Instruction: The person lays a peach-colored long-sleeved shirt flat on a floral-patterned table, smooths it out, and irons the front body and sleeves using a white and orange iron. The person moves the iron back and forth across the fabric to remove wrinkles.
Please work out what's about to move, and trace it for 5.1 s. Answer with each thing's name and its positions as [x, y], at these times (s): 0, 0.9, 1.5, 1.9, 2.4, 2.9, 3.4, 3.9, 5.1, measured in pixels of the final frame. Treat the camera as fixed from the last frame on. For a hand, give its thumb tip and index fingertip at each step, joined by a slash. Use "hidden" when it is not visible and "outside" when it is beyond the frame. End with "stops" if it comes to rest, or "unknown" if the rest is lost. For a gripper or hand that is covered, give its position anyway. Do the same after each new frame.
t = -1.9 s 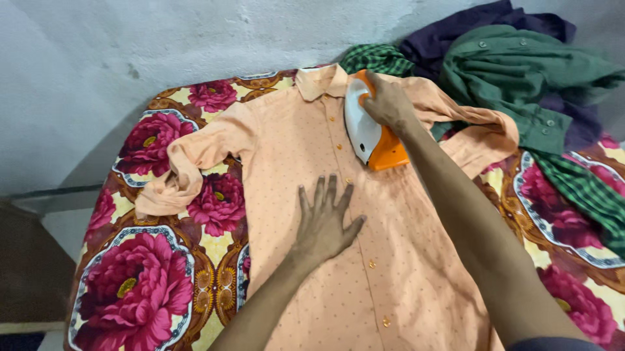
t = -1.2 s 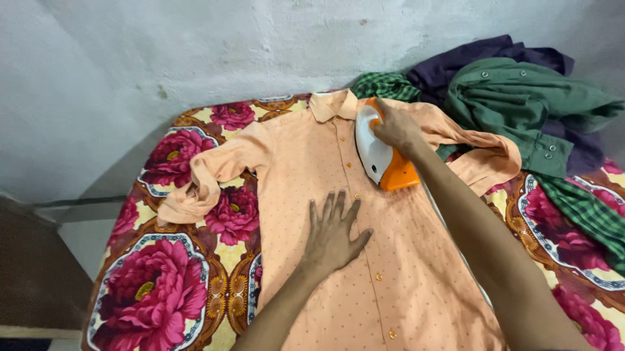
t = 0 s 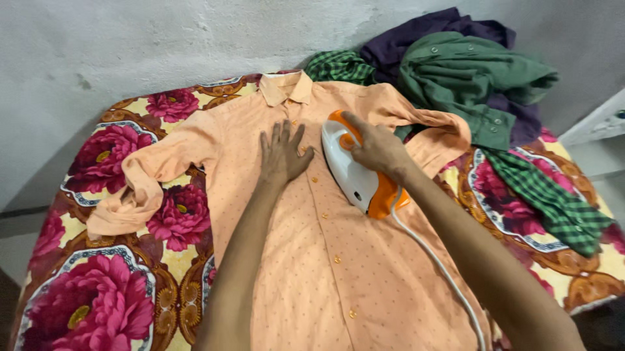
white and orange iron: [359, 164] [342, 126] [333, 143] [333, 133] [344, 138] [344, 137] [350, 139] [357, 144] [401, 237]
left hand: [312, 151]/[301, 125] [333, 197]/[322, 168] [331, 199]/[308, 166] [332, 198]/[311, 166] [330, 199]/[308, 168] [329, 201]/[308, 169] [330, 201]/[309, 169] [329, 195]/[309, 164] outside/[398, 317]
right hand: [350, 147]/[346, 111] [330, 106]/[333, 76] [320, 122]/[319, 88] [322, 113]/[325, 82] [332, 120]/[332, 86] [333, 120]/[335, 88] [338, 120]/[342, 88] [346, 127]/[348, 95] [386, 222]/[379, 174]

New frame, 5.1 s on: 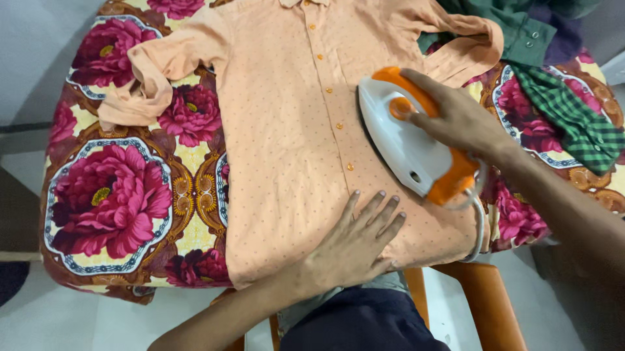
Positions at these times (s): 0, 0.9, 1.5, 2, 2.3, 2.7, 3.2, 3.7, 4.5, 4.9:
white and orange iron: [415, 137] [403, 143] [433, 168] [463, 192] [450, 169] [468, 191] [462, 159] [479, 210] [442, 201] [461, 183]
left hand: [392, 262]/[400, 215] [378, 227]/[374, 175] [363, 212]/[353, 160] stops
right hand: [402, 118]/[402, 67] [393, 124]/[386, 76] [419, 142]/[418, 95] [455, 171]/[457, 126] [446, 145]/[447, 101] [459, 169]/[461, 124] [458, 135]/[460, 89] [476, 197]/[473, 151] [434, 188]/[427, 139] [453, 166]/[452, 118]

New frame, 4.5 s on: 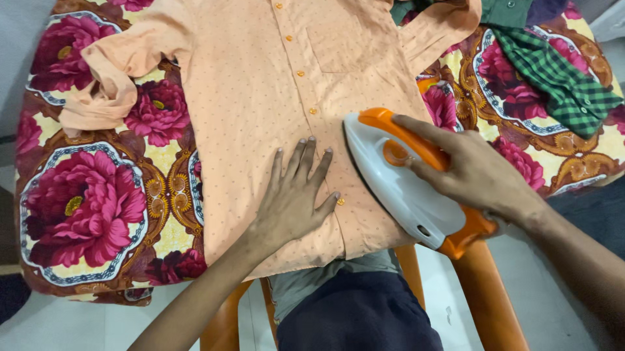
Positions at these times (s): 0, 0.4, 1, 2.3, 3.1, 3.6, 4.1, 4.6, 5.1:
white and orange iron: [414, 180] [432, 160] [440, 205] [238, 44] [242, 37] [258, 58] [243, 56] [251, 59] [255, 71]
left hand: [338, 196]/[326, 149] [337, 196]/[327, 149] [329, 230]/[320, 181] [219, 95]/[195, 67] [219, 91]/[193, 68] [210, 90]/[191, 68] stops
right hand: [405, 168]/[395, 117] [423, 143]/[419, 92] [427, 192]/[413, 139] [217, 10]/outside [221, 5]/outside [238, 25]/outside [222, 22]/outside [228, 27]/outside [237, 41]/[231, 5]

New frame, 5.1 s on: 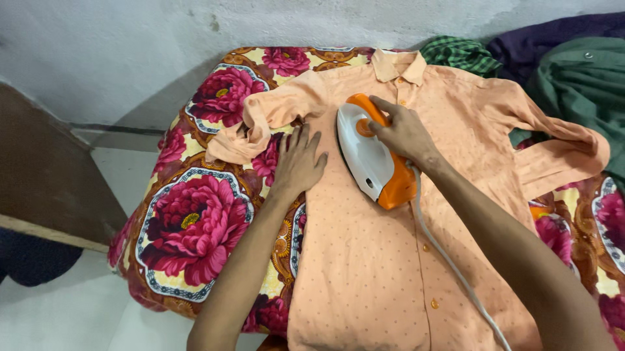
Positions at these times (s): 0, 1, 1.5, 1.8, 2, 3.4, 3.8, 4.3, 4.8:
white and orange iron: [374, 152] [371, 142] [371, 152] [370, 145] [365, 149] [362, 174] [374, 177] [358, 179] [356, 169]
left hand: [325, 154]/[316, 131] [325, 154]/[316, 131] [324, 153]/[315, 130] [323, 152]/[314, 130] [323, 153]/[314, 131] [308, 174]/[302, 148] [308, 173]/[300, 147] [306, 173]/[297, 144] [306, 174]/[293, 144]
right hand: [370, 126]/[374, 97] [364, 115]/[370, 88] [367, 126]/[371, 98] [364, 119]/[370, 91] [359, 123]/[363, 94] [354, 147]/[351, 116] [366, 151]/[364, 121] [351, 154]/[349, 123] [349, 143]/[350, 113]

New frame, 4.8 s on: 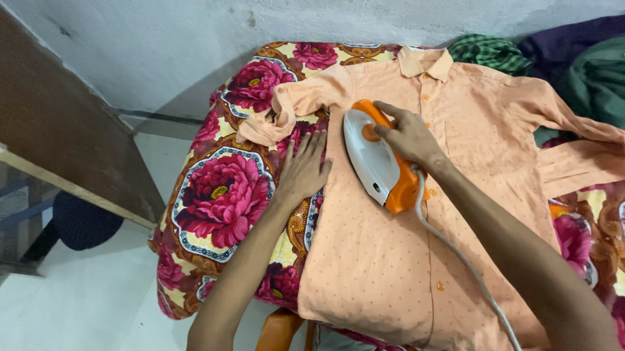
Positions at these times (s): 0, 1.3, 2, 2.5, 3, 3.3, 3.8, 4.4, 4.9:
white and orange iron: [380, 156] [389, 185] [364, 173] [374, 198] [368, 196] [368, 205] [360, 200] [344, 204] [364, 239]
left hand: [330, 160]/[320, 131] [330, 162]/[316, 130] [350, 272]/[345, 232] [349, 273]/[344, 232] [348, 274]/[344, 234] [348, 273]/[342, 233] [342, 280]/[324, 236] [324, 295]/[308, 249] [309, 290]/[301, 249]
right hand: [375, 130]/[377, 101] [385, 162]/[382, 130] [357, 150]/[355, 118] [368, 173]/[364, 140] [361, 173]/[354, 140] [362, 185]/[353, 147] [350, 179]/[342, 145] [333, 187]/[323, 152] [357, 225]/[342, 182]

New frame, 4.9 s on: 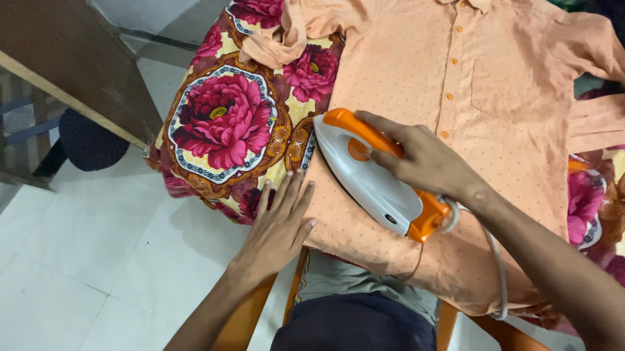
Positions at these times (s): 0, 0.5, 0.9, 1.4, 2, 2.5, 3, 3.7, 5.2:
white and orange iron: [377, 174] [375, 187] [372, 200] [366, 224] [363, 242] [423, 166] [431, 44] [428, 11] [424, 30]
left hand: [313, 221]/[309, 181] [295, 225]/[289, 187] [301, 227]/[285, 186] [301, 225]/[283, 185] [303, 225]/[279, 186] [337, 180]/[323, 133] [380, 63]/[375, 30] [380, 64]/[373, 35] [380, 64]/[368, 32]
right hand: [372, 158]/[360, 111] [369, 171]/[355, 125] [368, 190]/[348, 138] [365, 219]/[343, 167] [360, 233]/[337, 174] [430, 134]/[437, 93] [440, 7]/outside outside outside

